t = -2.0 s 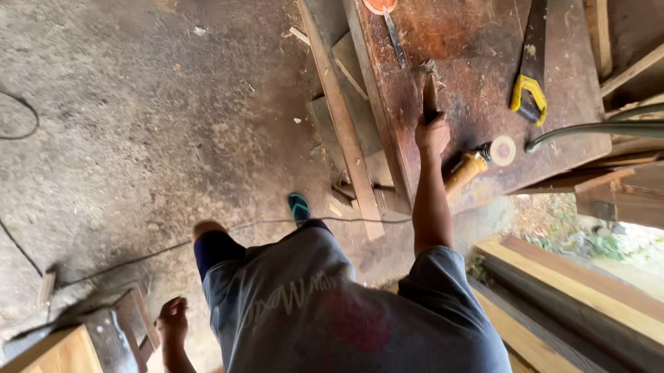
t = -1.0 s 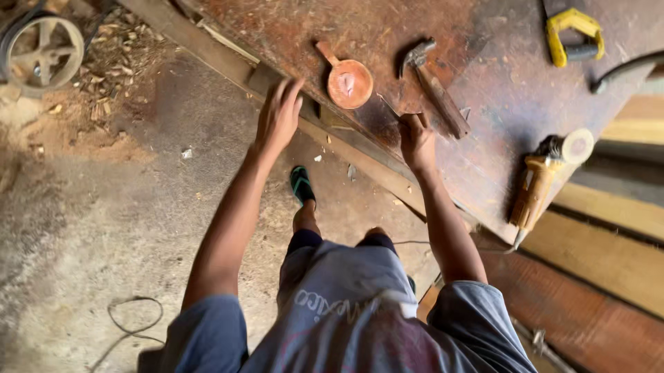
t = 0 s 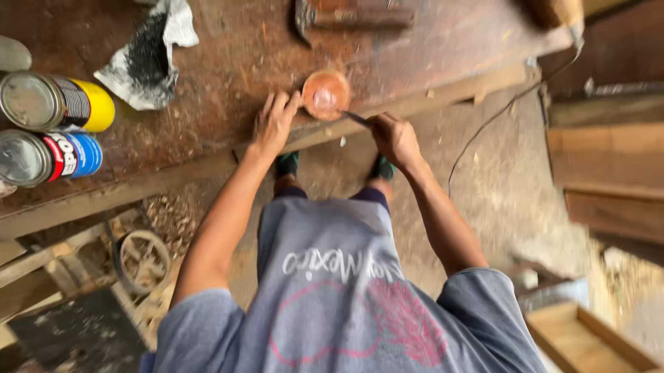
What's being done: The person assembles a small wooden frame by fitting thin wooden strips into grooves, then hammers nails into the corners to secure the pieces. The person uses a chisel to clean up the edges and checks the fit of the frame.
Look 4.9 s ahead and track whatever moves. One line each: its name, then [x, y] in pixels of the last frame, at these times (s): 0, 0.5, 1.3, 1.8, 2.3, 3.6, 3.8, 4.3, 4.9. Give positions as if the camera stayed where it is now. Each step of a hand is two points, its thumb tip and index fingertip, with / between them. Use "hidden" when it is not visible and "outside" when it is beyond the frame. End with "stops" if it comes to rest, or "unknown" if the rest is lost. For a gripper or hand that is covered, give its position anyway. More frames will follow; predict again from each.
narrow metal putty knife: [362, 121] [344, 145] [337, 147] [416, 282] [426, 336] outside outside outside [602, 364]
small orange scoop with filler: [326, 94] [327, 109] [328, 107] [314, 92] [384, 155] hidden hidden hidden hidden
left hand: [289, 106]/[296, 90] [285, 113]/[298, 98] [289, 112]/[298, 100] [278, 99]/[282, 91] [433, 149]/[444, 150] outside outside outside outside
right hand: [377, 116]/[374, 112] [344, 157]/[346, 144] [333, 165]/[339, 156] [411, 288]/[416, 284] [422, 332]/[424, 332] outside outside outside [610, 361]/[606, 365]

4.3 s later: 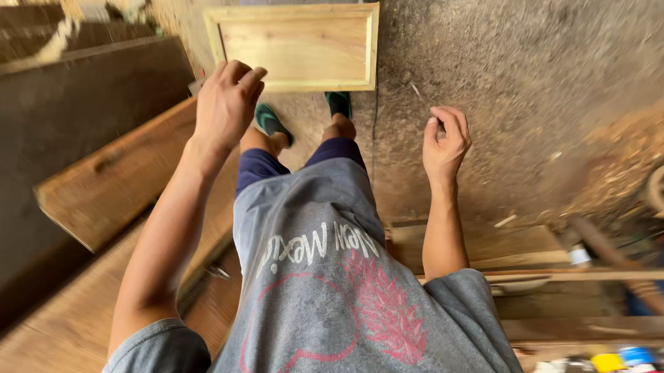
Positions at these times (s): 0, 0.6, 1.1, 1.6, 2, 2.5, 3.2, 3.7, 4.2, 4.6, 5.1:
narrow metal putty knife: [425, 104] [338, 111] [335, 94] [321, 84] [315, 80] [294, 81] [252, 119] [262, 135] [240, 100] [232, 90] [231, 89]
left hand: [260, 84]/[263, 71] [271, 50]/[296, 45] [270, 49]/[292, 47] [270, 45]/[292, 43] [272, 42]/[293, 42] [275, 39]/[291, 39] [269, 35]/[288, 39] [164, 25]/outside [216, 62]/[216, 36] [229, 74]/[230, 48] [228, 74]/[225, 50]
right hand: [434, 120]/[437, 110] [331, 121]/[337, 118] [325, 98]/[336, 97] [312, 91]/[321, 90] [308, 86]/[315, 83] [291, 88]/[295, 84] [253, 128]/[256, 122] [266, 146]/[267, 137] [249, 120]/[245, 103] [239, 112]/[236, 93] [236, 112]/[234, 92]

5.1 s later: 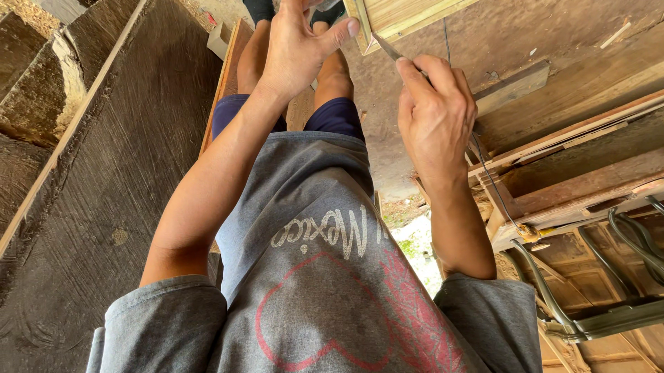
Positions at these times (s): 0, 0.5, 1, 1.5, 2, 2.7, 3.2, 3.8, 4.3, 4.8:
narrow metal putty knife: [393, 54] [388, 67] [380, 76] [385, 79] [385, 77] [470, 109] [557, 181] [573, 217] [636, 195] [617, 176]
left hand: [355, 26]/outside [356, 24]/outside [357, 26]/[336, 2] [355, 30]/[334, 2] [353, 26]/outside [315, 14]/outside [492, 81]/[446, 97] [661, 176]/outside outside [585, 121]/[600, 112]
right hand: [410, 86]/[404, 58] [401, 100]/[396, 75] [388, 110]/[386, 85] [400, 106]/[396, 85] [406, 93]/[401, 78] [465, 124]/[472, 114] [551, 186]/[552, 182] [565, 216]/[566, 214] [631, 198]/[638, 197] [607, 183]/[600, 182]

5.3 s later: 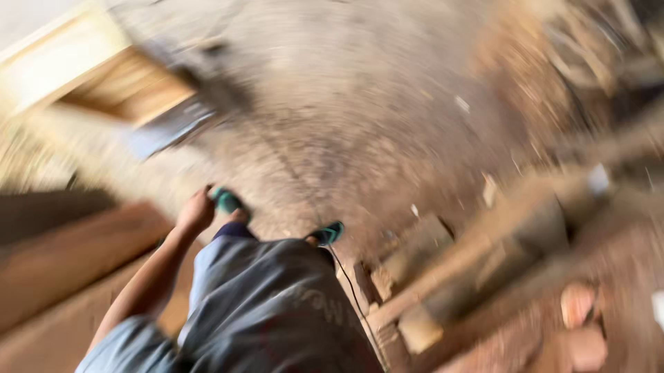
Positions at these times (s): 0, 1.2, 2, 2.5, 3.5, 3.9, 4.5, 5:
narrow metal putty knife: hidden [101, 11] [110, 18] [108, 13] [63, 21] [65, 21] [69, 21] [72, 20]
left hand: [211, 200]/[211, 185] [119, 93]/[123, 99] [102, 69]/[113, 76] [103, 69]/[109, 77] [117, 75]/[126, 86] [115, 75]/[128, 88] [115, 74]/[126, 90] [118, 77]/[122, 88]
right hand: [534, 274]/[551, 268] outside/[100, 2] [112, 8]/[105, 14] [112, 4]/[103, 11] [51, 4]/[59, 6] [61, 12]/[63, 4] [64, 17]/[60, 5] outside

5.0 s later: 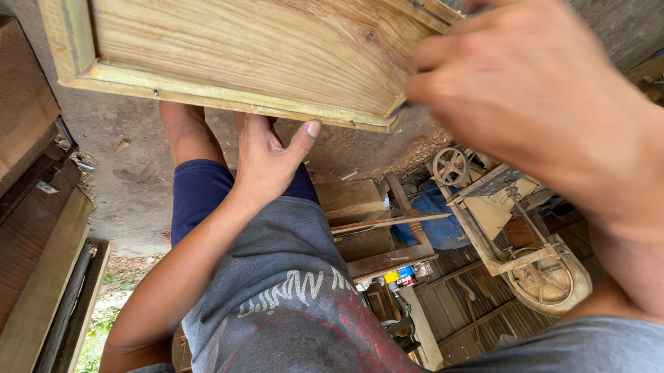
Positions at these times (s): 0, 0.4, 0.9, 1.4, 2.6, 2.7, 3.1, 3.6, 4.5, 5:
narrow metal putty knife: [403, 107] [422, 132] [420, 138] [421, 159] [313, 136] [311, 131] [311, 122] [294, 192] [335, 311] [332, 291]
left hand: [316, 125]/[284, 89] [310, 121]/[275, 81] [305, 120]/[276, 82] [300, 121]/[271, 89] [259, 50]/[279, 41] [258, 41]/[272, 31] [253, 28]/[258, 18] [241, 18]/[267, 8] [297, 221]/[309, 212] [298, 241]/[318, 230]
right hand: [450, 100]/[457, 103] [452, 137]/[445, 131] [444, 142]/[437, 141] [436, 163]/[438, 158] [312, 142]/[326, 132] [308, 135]/[323, 126] [312, 126]/[325, 115] [296, 194]/[303, 191] [331, 311]/[335, 310] [328, 293]/[330, 291]

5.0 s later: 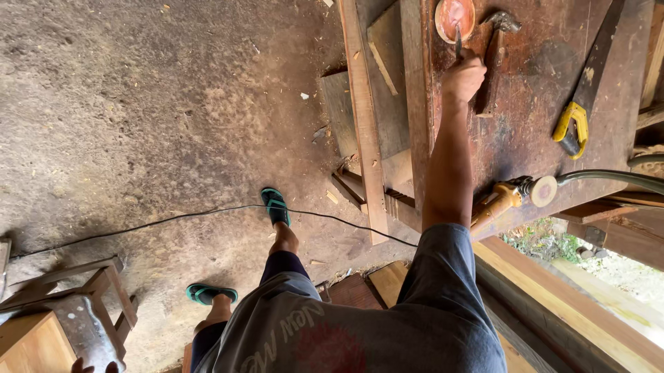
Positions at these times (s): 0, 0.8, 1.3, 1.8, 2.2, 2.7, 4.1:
narrow metal putty knife: [459, 47] [242, 161] outside outside outside outside outside
left hand: [134, 347]/[103, 345] [150, 369]/outside outside outside outside stops
right hand: [463, 58]/[461, 50] [358, 58]/[352, 52] [12, 289]/outside outside outside outside outside

